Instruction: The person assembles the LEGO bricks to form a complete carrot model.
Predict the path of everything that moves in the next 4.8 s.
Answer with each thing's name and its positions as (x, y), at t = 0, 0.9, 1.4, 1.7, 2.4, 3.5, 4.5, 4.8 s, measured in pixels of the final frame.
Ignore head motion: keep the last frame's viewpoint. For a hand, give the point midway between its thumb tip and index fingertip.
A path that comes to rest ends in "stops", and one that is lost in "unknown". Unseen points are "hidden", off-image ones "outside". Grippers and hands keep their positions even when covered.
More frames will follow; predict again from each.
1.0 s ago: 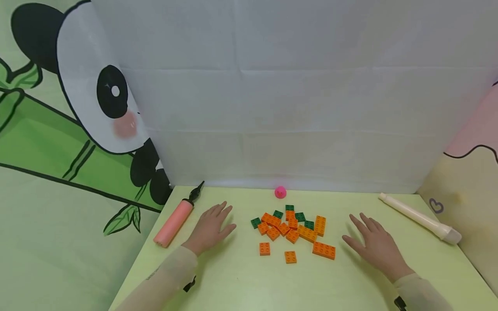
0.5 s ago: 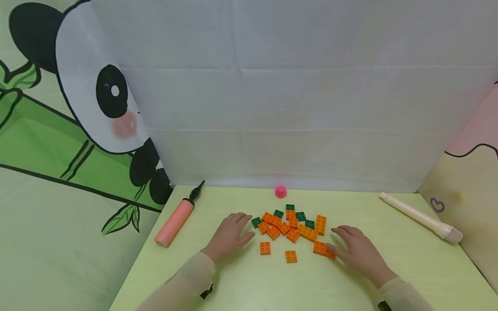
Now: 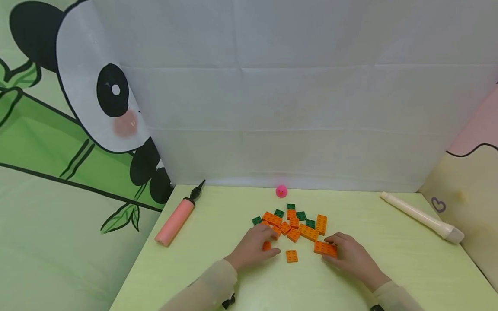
long orange brick: (325, 249) (323, 250) (313, 249) (307, 250) (293, 252) stops
left hand: (272, 244) (283, 255) stops
right hand: (316, 249) (314, 250) (304, 249) (298, 249) (286, 251) (283, 253) stops

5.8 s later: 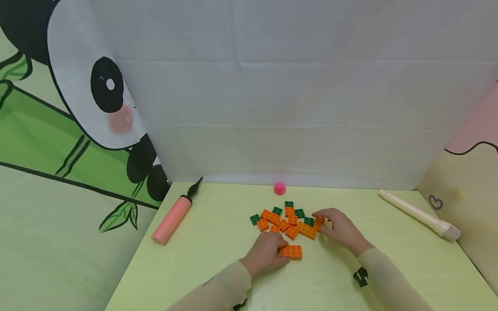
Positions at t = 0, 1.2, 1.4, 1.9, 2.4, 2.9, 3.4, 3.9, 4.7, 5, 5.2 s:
long yellow-orange brick: (319, 222) (325, 225) (326, 225) (330, 226) (331, 231) (324, 238) (311, 245) (304, 248) stops
right hand: (309, 220) (317, 225) (318, 225) (320, 227) (321, 230) (314, 238) (298, 245) (293, 248) (290, 250) stops

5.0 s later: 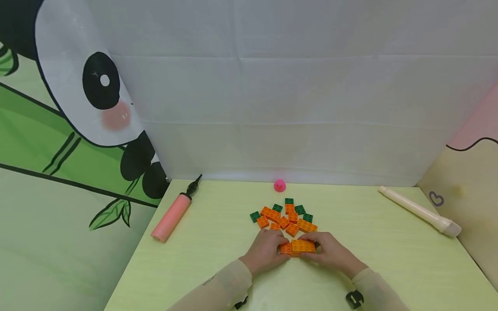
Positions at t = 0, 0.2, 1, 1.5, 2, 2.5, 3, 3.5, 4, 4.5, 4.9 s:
long yellow-orange brick: (307, 226) (307, 226) (307, 226) (307, 226) (307, 226) (307, 226) (308, 228) (309, 229) (310, 228) (302, 221) (291, 222)
left hand: (282, 250) (282, 249) (283, 250) (282, 251) (285, 243) (294, 225) (297, 224) (298, 228) (300, 226) (294, 220) (286, 221)

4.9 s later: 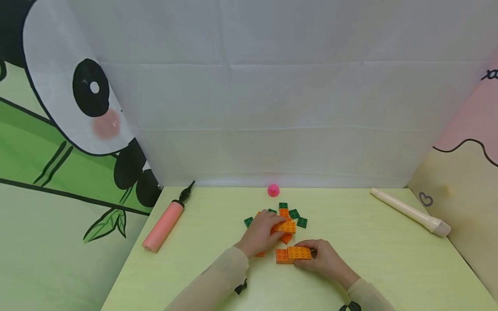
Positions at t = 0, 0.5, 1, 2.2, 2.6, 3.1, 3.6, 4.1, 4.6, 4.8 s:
long yellow-orange brick: (285, 226) (279, 238) (277, 247) stops
left hand: (279, 226) (271, 237) (270, 246) (278, 249) (277, 249) (278, 251) (278, 250) (275, 251) (258, 246) (256, 247)

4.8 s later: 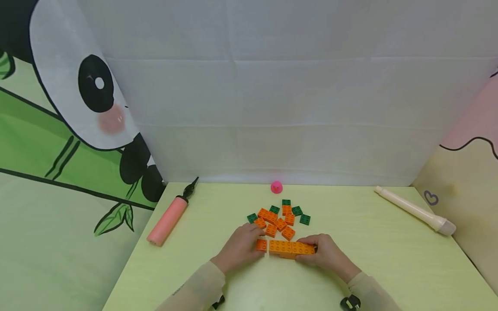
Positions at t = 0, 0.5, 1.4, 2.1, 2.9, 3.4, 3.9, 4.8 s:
small square orange brick: (261, 245) (261, 245) (267, 233) (273, 242) (275, 242) (274, 244) (274, 244) (271, 240)
left hand: (258, 244) (258, 244) (265, 233) (272, 242) (269, 238) (270, 242) stops

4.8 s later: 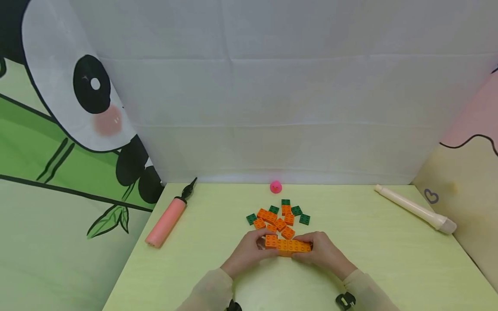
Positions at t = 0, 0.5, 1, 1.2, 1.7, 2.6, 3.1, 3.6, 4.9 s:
long yellow-orange brick: (300, 246) (299, 246) (296, 246) (296, 246) (294, 245) (293, 245) (291, 244) stops
small square orange brick: (288, 232) (288, 232) (288, 232) (288, 232) (287, 230) (300, 228) (302, 236) (299, 240) (298, 244)
right hand: (284, 248) (283, 246) (285, 230) (284, 229) (279, 231) (288, 228) (290, 236) (287, 240) (285, 237)

